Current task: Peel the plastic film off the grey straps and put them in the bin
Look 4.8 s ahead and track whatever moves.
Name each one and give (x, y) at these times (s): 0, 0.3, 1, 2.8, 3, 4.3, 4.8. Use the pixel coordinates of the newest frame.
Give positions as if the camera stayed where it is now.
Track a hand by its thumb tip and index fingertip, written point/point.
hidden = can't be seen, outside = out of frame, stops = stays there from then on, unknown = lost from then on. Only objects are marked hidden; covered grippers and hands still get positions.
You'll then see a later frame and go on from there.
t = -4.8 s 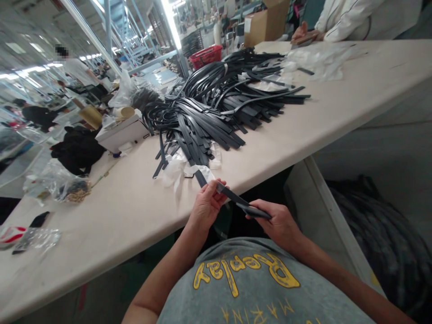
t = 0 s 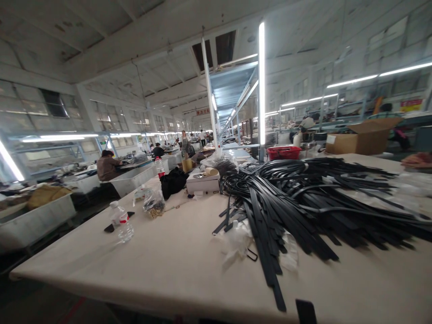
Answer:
dark grey strap: hidden (303, 318) (365, 274) hidden hidden outside outside
dark grey strap: hidden outside (352, 284) hidden hidden outside outside

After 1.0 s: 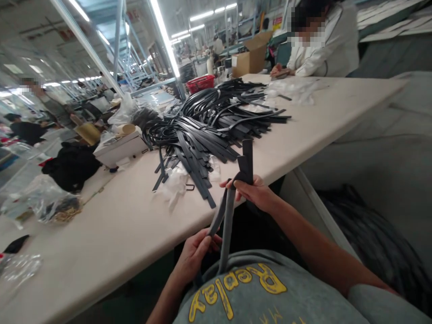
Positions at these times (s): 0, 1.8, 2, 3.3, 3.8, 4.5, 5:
dark grey strap: (227, 229) (383, 240) hidden hidden hidden hidden hidden
dark grey strap: (248, 157) (332, 230) (376, 249) (224, 217) (239, 202) (250, 183) (214, 179)
dark grey strap: (242, 168) (330, 237) (373, 255) (216, 227) (227, 210) (237, 191) (204, 186)
clear plastic sleeve: (225, 239) (379, 237) hidden hidden hidden hidden hidden
clear plastic sleeve: hidden hidden hidden hidden hidden (209, 180) (211, 200)
left hand: (211, 236)/(219, 231) (245, 241)/(243, 234) (245, 244)/(244, 237) (216, 220)/(220, 220) (208, 186)/(204, 179) (208, 199)/(214, 197) (207, 221)/(201, 204)
right hand: (232, 182)/(226, 187) (429, 260)/(423, 261) outside (221, 231)/(224, 243) (230, 215)/(231, 228) (238, 193)/(230, 203) (209, 192)/(208, 199)

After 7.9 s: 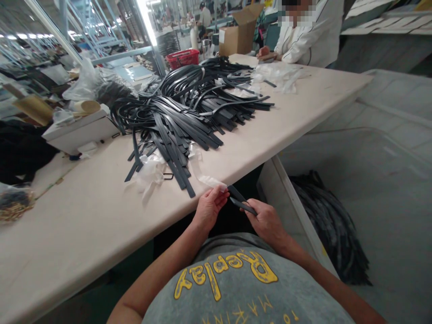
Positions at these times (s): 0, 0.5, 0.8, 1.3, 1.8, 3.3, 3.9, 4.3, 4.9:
dark grey strap: (236, 193) (233, 197) (223, 186) (218, 179) (219, 185) (121, 294) (123, 283) (130, 273) (129, 273)
dark grey strap: (244, 206) (238, 207) (236, 195) (238, 186) (235, 187) (133, 269) (137, 260) (141, 252) (144, 283)
clear plastic sleeve: (210, 182) (212, 180) (205, 165) (204, 160) (205, 166) (87, 322) (93, 307) (105, 290) (123, 274)
left hand: (221, 185)/(223, 188) (223, 186)/(226, 190) (226, 187)/(230, 191) (224, 182)/(229, 185) (225, 188)/(229, 193) (105, 306)/(107, 307) (104, 297)/(108, 297) (116, 281)/(117, 284) (132, 272)/(137, 267)
right hand: (244, 205)/(245, 215) (239, 207)/(241, 217) (233, 198)/(232, 209) (231, 194)/(229, 208) (228, 193)/(228, 209) (131, 281)/(150, 280) (134, 270)/(152, 269) (135, 265)/(154, 267) (137, 276)/(124, 287)

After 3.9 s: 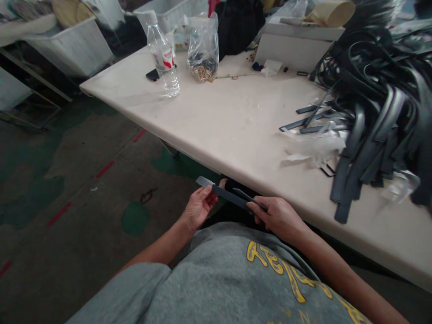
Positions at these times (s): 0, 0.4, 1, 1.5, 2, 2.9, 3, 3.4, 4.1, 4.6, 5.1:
dark grey strap: (228, 196) (237, 198) (251, 205) (222, 220) (301, 270) outside outside hidden outside hidden hidden
dark grey strap: (250, 199) (261, 200) (260, 229) (345, 243) outside hidden hidden hidden outside outside outside
clear plastic sleeve: (205, 183) (215, 183) (247, 200) (218, 215) (298, 269) outside outside hidden outside hidden hidden
left hand: (213, 187)/(211, 188) (223, 187)/(221, 189) (250, 206)/(252, 206) (177, 172)/(181, 163) (320, 221)/(319, 215) outside/(367, 323) (377, 323)/(362, 316) (342, 276)/(328, 264) (311, 263)/(302, 252) (312, 263)/(303, 252) (317, 270)/(318, 265)
right hand: (244, 202)/(253, 218) (252, 203)/(257, 221) (257, 217)/(246, 210) (305, 257)/(289, 249) outside/(404, 227) unknown

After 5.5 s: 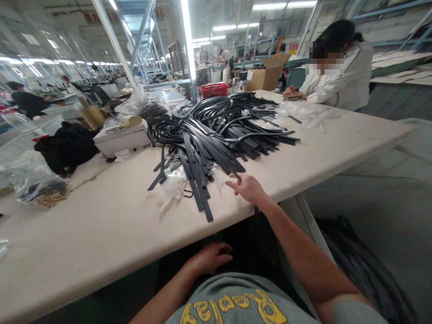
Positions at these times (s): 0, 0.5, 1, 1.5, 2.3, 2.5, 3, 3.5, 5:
dark grey strap: (246, 191) (228, 180) (232, 257) (226, 209) (254, 244) (251, 239) (246, 240) (248, 242) (126, 306)
clear plastic sleeve: (219, 176) (217, 178) (220, 212) (229, 251) (225, 201) (229, 202) (230, 205) (232, 220) (106, 319)
left hand: (232, 259)/(235, 251) (230, 253)/(235, 246) (227, 228)/(231, 229) (232, 238)/(232, 234) (235, 214)/(234, 217) (240, 215)/(240, 218) (245, 224)/(245, 226) (246, 233)/(250, 235) (128, 301)/(129, 297)
right hand: (226, 182)/(230, 179) (223, 188)/(226, 191) (236, 257)/(236, 262) (220, 218)/(224, 224) (246, 253)/(248, 283) (241, 246)/(243, 273) (235, 246)/(237, 270) (261, 258)/(260, 275) (139, 300)/(125, 296)

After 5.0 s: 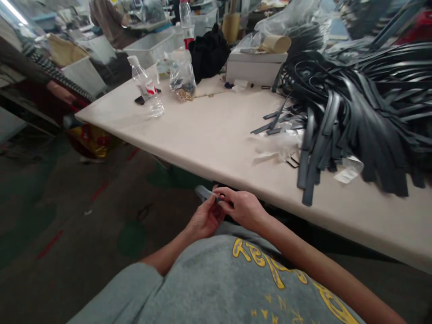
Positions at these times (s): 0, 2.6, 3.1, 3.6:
dark grey strap: (213, 197) (200, 186) (277, 211) (337, 221)
clear plastic sleeve: (203, 193) (201, 189) (271, 214) (322, 224)
left hand: (211, 195)/(214, 194) (195, 158)/(195, 156) (284, 197)/(286, 205) (300, 228)/(296, 233)

